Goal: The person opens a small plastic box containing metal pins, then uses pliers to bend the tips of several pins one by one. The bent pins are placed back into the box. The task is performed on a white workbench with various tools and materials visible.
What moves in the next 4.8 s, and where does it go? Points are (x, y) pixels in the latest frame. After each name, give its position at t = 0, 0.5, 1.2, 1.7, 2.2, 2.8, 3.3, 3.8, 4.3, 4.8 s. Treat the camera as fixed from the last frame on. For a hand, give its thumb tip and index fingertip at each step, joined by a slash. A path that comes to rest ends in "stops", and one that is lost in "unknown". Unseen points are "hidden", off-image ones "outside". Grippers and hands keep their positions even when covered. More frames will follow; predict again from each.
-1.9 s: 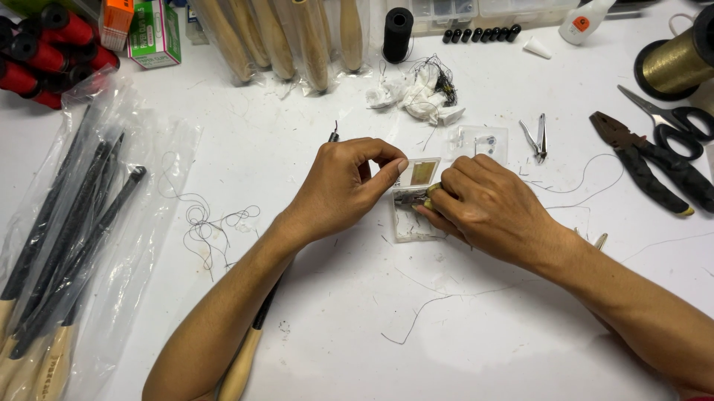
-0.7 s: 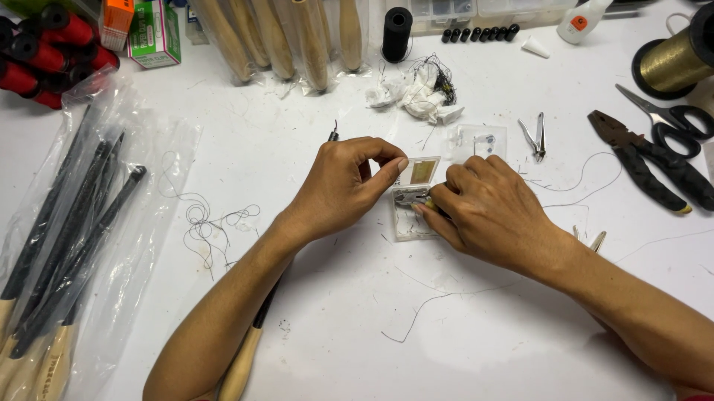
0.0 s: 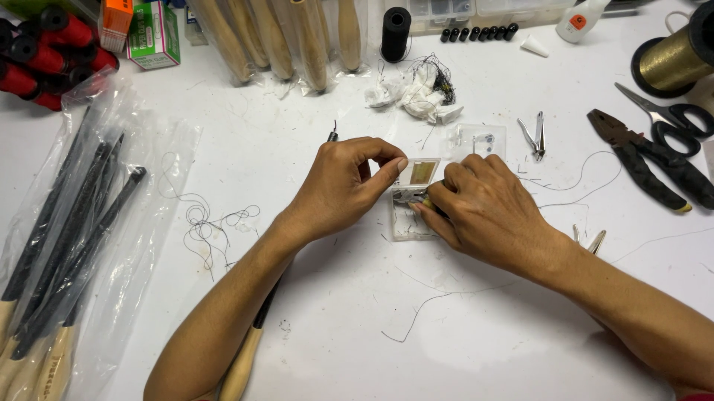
small cutting pliers with yellow and black handles: (425, 197) (425, 197) (426, 198) (429, 196) (448, 229) (462, 250) (470, 199) (440, 204) (434, 205) (476, 206)
left hand: (404, 162)/(406, 168) (403, 160)/(406, 168) (403, 161)/(406, 168) (400, 158)/(401, 168) (399, 155)/(401, 162) (400, 159)/(402, 166) (400, 161)/(402, 164) (400, 161)/(400, 167) (400, 161)/(400, 167) (401, 162)/(399, 145)
right hand: (417, 205)/(448, 201) (416, 206)/(449, 203) (417, 208)/(452, 206) (420, 208)/(454, 206) (438, 243)/(477, 238) (449, 259)/(487, 257) (460, 208)/(488, 202) (430, 213)/(460, 210) (422, 213)/(457, 213) (466, 218)/(497, 221)

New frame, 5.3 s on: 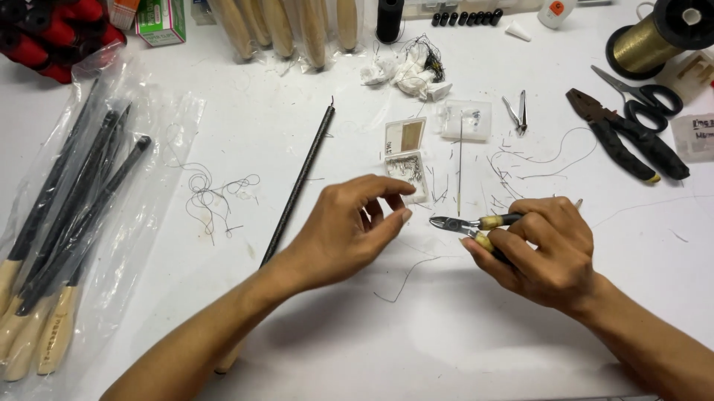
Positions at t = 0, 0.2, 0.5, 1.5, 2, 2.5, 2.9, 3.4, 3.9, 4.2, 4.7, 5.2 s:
small cutting pliers with yellow and black handles: (477, 229) (475, 241) (474, 248) (467, 240) (474, 231) (481, 223) (481, 234) (479, 253) (453, 291) stops
tiny metal pin: hidden (429, 231) (428, 239) hidden hidden hidden hidden (433, 278) (433, 271) (432, 267) stops
left hand: (407, 213)/(414, 192) (423, 257)/(430, 226) (423, 248)/(429, 232) (436, 270)/(438, 267) (441, 277)/(444, 272) (443, 276)/(436, 244) (442, 277)/(435, 247) (421, 274)/(410, 258) (425, 278)/(405, 271) (428, 281)/(403, 271) (434, 286)/(401, 268) (433, 284)/(402, 266)
right hand: (467, 239)/(498, 238) (465, 252)/(495, 251) (466, 256)/(487, 261) (446, 275)/(476, 287) (446, 274)/(485, 279) (454, 270)/(495, 270) (462, 262)/(481, 276) (466, 271)/(453, 252) (440, 302)/(408, 287) (440, 301)/(414, 282) (442, 297)/(421, 287) (439, 295)/(425, 291)

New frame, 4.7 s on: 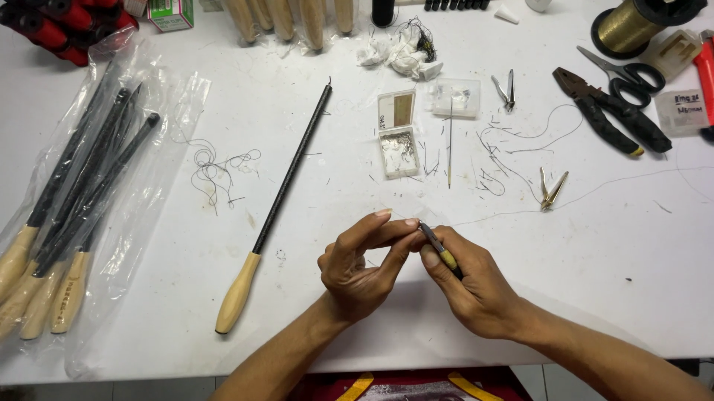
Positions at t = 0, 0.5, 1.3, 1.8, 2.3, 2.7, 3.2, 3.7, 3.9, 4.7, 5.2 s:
small cutting pliers with yellow and black handles: (442, 251) (441, 250) (440, 247) (443, 249) (444, 251) (438, 237) (429, 246) (437, 251) (437, 252) (435, 246) (434, 219)
tiny metal pin: (419, 224) (419, 223) (418, 222) (417, 222) (419, 225) (424, 220) (426, 226) (423, 224) (424, 224) (419, 218) (413, 191)
left hand: (418, 241)/(385, 216) (418, 239)/(386, 216) (415, 238)/(385, 213) (415, 238)/(386, 215) (417, 241)/(388, 217) (411, 234)/(393, 195) (422, 227)/(428, 219) (421, 230)/(425, 223) (419, 232)/(426, 228) (419, 221)/(420, 213) (417, 194)/(416, 184)
right hand: (427, 254)/(408, 249) (425, 253)/(412, 252) (426, 252)/(413, 249) (427, 252)/(410, 244) (425, 251)/(426, 262) (450, 234)/(431, 267) (435, 233)/(426, 282) (410, 261)/(437, 281) (406, 267)/(438, 279) (402, 263)/(424, 278) (401, 236)/(423, 249)

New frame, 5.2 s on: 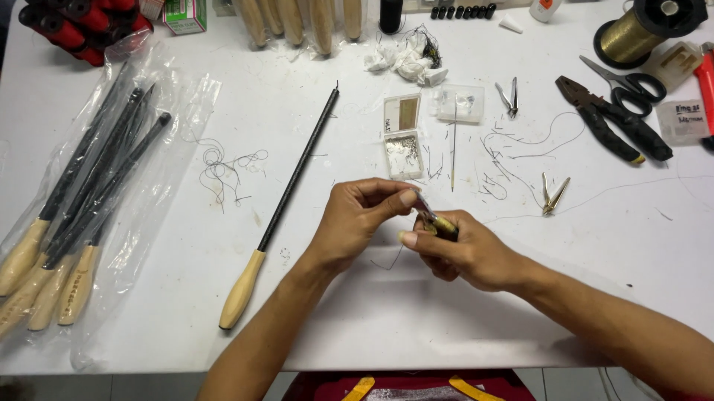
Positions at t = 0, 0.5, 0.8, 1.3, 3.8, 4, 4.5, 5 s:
small cutting pliers with yellow and black handles: (437, 221) (430, 174) (428, 173) (424, 168) (486, 181) stops
tiny metal pin: (417, 193) (412, 150) (409, 148) (403, 142) hidden hidden hidden hidden
left hand: (421, 195)/(420, 186) (416, 151)/(408, 140) (412, 150)/(405, 140) (404, 143)/(402, 137) (494, 399)/(509, 383) (429, 265)/(447, 252) (399, 156)/(413, 132) (399, 150)/(419, 130)
right hand: (404, 236)/(426, 250) (408, 183)/(425, 204) (407, 181)/(428, 200) (410, 176)/(413, 196) (483, 189)/(458, 183) stops

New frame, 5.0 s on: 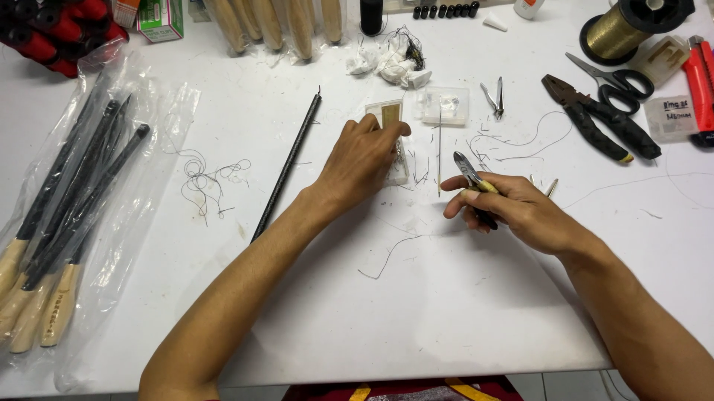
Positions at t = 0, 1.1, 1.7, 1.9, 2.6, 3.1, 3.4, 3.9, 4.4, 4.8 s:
small cutting pliers with yellow and black handles: (475, 185) (426, 138) (435, 148) (431, 187) (439, 189) (452, 208) (449, 219) (442, 243) (447, 213) (441, 216)
tiny metal pin: hidden (389, 150) (399, 167) (401, 175) (407, 205) (413, 229) (408, 232) (402, 238) (409, 237) (414, 246)
left hand: (384, 155)/(403, 134) (385, 153)/(388, 125) (396, 171)/(393, 142) (390, 185)/(389, 159) (388, 222)/(387, 201) (411, 241)/(407, 225) (406, 241)/(406, 228) (400, 238)/(392, 220) (408, 241)/(399, 214) (411, 252)/(401, 215)
right hand: (467, 193)/(443, 189) (397, 158)/(393, 152) (403, 168)/(403, 155) (413, 203)/(409, 190) (415, 210)/(413, 195) (420, 230)/(420, 212) (419, 237)/(417, 224) (414, 243)/(407, 234) (418, 241)/(419, 218) (419, 251)/(418, 223)

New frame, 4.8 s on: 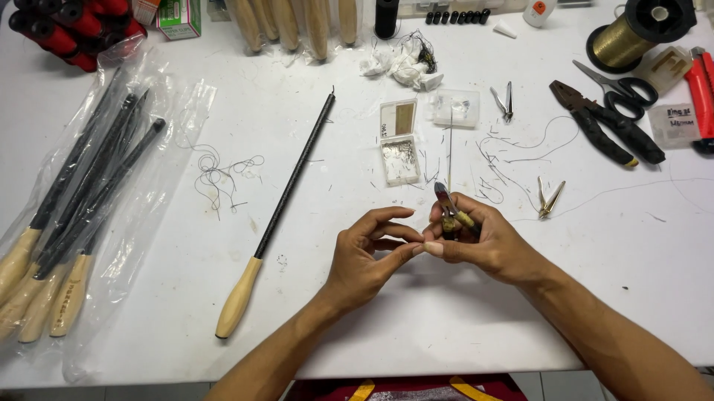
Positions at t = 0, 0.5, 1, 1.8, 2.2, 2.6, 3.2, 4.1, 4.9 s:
small cutting pliers with yellow and black handles: (452, 215) (453, 216) (432, 243) (432, 254) (437, 252) (439, 251) (436, 253) (435, 252) (442, 256)
tiny metal pin: (425, 244) (419, 239) (407, 228) (409, 232) (413, 230) stops
left hand: (422, 249)/(413, 213) (418, 243)/(411, 212) (402, 234)/(389, 212) (406, 240)/(392, 225) (410, 244)/(391, 222) (410, 243)/(391, 222) (409, 244)/(389, 223) (407, 242)/(386, 222) (414, 248)/(384, 220)
right hand: (430, 249)/(429, 221) (429, 243)/(426, 231) (421, 248)/(398, 244) (420, 254)/(396, 253) (426, 251)/(404, 255) (426, 250)/(407, 256) (423, 249)/(399, 249) (423, 248)/(396, 238) (419, 249)/(417, 264)

